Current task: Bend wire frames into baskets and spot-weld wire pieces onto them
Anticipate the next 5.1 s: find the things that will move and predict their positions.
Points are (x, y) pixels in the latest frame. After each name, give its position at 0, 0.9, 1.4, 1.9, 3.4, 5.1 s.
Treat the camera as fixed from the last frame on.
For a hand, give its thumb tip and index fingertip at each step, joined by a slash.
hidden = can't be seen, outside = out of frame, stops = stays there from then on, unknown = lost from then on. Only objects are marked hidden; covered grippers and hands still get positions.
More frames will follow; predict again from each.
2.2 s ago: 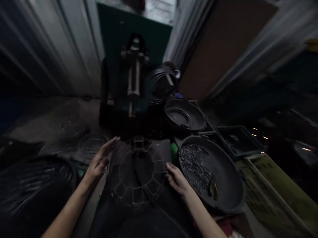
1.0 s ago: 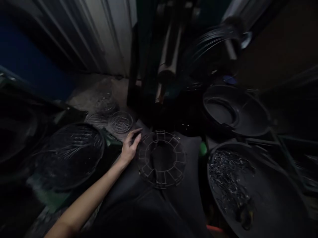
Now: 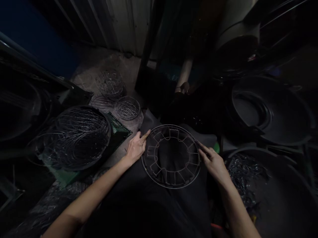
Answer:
round wire basket frame: (171, 157) (175, 159) (171, 161) (172, 157) (178, 144) (183, 144)
plain wire ring: (171, 156) (175, 156) (171, 158) (172, 155) (178, 143) (181, 139)
left hand: (144, 138)/(149, 130) (155, 135)/(158, 131) (153, 135)/(156, 131) (156, 134)/(156, 129) (159, 124)/(159, 124) (157, 127)/(161, 126)
right hand: (199, 149)/(195, 143) (205, 158)/(200, 153) (203, 158)/(200, 153) (201, 159)/(198, 151) (203, 164)/(204, 153) unknown

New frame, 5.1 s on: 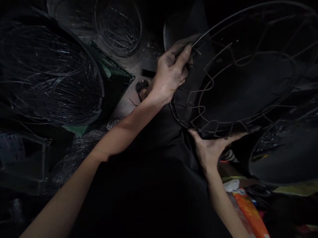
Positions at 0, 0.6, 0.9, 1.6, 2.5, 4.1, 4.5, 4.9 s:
round wire basket frame: (251, 83) (221, 99) (203, 122) (195, 111) (201, 109) stops
plain wire ring: (251, 69) (224, 92) (207, 115) (196, 107) (201, 108) stops
left hand: (190, 46)/(200, 42) (206, 25)/(204, 27) (208, 42)/(205, 38) (201, 61)/(189, 52) (196, 58)/(184, 67) unknown

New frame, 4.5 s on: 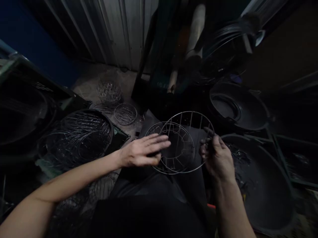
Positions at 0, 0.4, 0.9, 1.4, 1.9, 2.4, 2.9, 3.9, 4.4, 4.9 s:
round wire grate with parallel bars: (185, 141) (172, 144) (172, 144) (172, 144) (176, 144) (176, 144) (174, 144) (177, 144) (172, 142) (171, 141)
left hand: (159, 160)/(162, 162) (157, 126)/(161, 122) (159, 130)/(161, 124) (158, 131)/(161, 125) (161, 129)/(163, 123) (160, 130)/(162, 124) (161, 129)/(161, 125) (159, 128)/(160, 124) (155, 130)/(156, 125) (154, 132)/(156, 126)
right hand: (216, 133)/(205, 130) (198, 142)/(196, 138) (194, 149)/(193, 144) (193, 150)/(194, 147) (198, 147)/(199, 140) (198, 144)/(197, 139) (196, 147)/(196, 141) (198, 149)/(201, 145) (194, 142)/(192, 136) (190, 147)/(192, 140)

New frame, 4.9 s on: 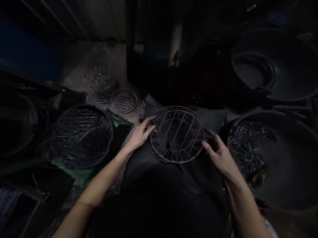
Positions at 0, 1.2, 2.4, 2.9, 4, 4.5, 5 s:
round wire basket frame: (176, 136) (177, 139) (183, 122) (181, 125) (183, 114) (182, 100) (180, 85)
plain wire ring: (176, 135) (177, 138) (180, 127) (180, 131) (182, 121) (182, 105) (180, 90)
round wire grate with parallel bars: (177, 135) (178, 139) (184, 131) (182, 134) (183, 124) (182, 107) (179, 89)
small bent wire piece: hidden hidden hidden (261, 142) (194, 108) (187, 95) (184, 84)
left hand: (155, 127)/(156, 118) (156, 127)/(157, 124) (176, 128)/(170, 96) (167, 124)/(167, 102) (170, 119)/(175, 94) (169, 108)/(168, 78) (164, 97)/(164, 69)
right hand: (202, 141)/(203, 129) (200, 151)/(201, 142) (240, 132)/(236, 125) (261, 142)/(257, 142) (193, 111)/(195, 114) (186, 100)/(185, 103) (183, 90)/(183, 93)

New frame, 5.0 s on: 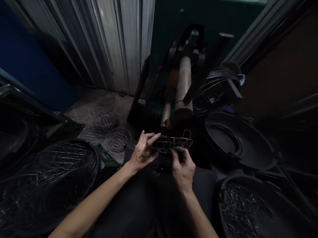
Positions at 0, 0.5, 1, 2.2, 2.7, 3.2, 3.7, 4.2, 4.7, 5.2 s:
round wire basket frame: (170, 144) (170, 139) (168, 135) (175, 176) (172, 166) (173, 167) (171, 165) (173, 158) (169, 147) (163, 136)
plain wire ring: (170, 148) (170, 143) (168, 138) (175, 183) (171, 173) (172, 174) (170, 174) (172, 163) (169, 151) (163, 138)
round wire grate with parallel bars: (169, 149) (169, 143) (167, 139) (174, 185) (171, 175) (171, 175) (169, 176) (171, 165) (167, 152) (163, 140)
small bent wire piece: (173, 144) (171, 139) (170, 135) (171, 166) hidden hidden hidden hidden hidden hidden
small bent wire piece: hidden hidden hidden hidden hidden hidden (207, 192) (179, 155) (173, 146) (170, 148)
left hand: (157, 151)/(159, 135) (158, 147)/(156, 132) (157, 143)/(155, 129) (163, 183)/(166, 154) (163, 159)/(161, 143) (161, 168)/(164, 140) (160, 164)/(156, 137) (157, 160)/(170, 149) (155, 152)/(164, 142) (154, 150)/(164, 149)
right hand: (172, 150)/(172, 151) (171, 145)/(170, 146) (169, 141)/(169, 141) (226, 233)/outside unknown

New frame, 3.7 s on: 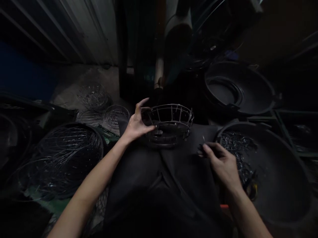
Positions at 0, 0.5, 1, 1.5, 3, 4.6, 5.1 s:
round wire basket frame: (167, 125) (169, 117) (163, 107) (155, 96) (165, 100) (170, 131) (167, 133)
plain wire ring: (167, 133) (169, 122) (163, 111) (155, 99) (166, 104) (169, 138) (166, 140)
round wire grate with parallel bars: (167, 134) (168, 123) (162, 112) (156, 101) (164, 105) (169, 140) (166, 141)
small bent wire piece: (204, 140) (175, 112) (167, 105) (165, 108) (166, 97) hidden hidden
left hand: (157, 127)/(148, 100) (153, 123)/(165, 108) (150, 116)/(157, 102) (149, 114)/(158, 109) (152, 109)/(156, 93) (165, 131)/(170, 110) (150, 138)/(150, 119)
right hand: (200, 145)/(200, 146) (173, 115)/(173, 119) (166, 112)/(164, 111) (165, 113)/(162, 112) (166, 102)/(165, 103) (221, 162)/(224, 160) (234, 175)/(227, 177)

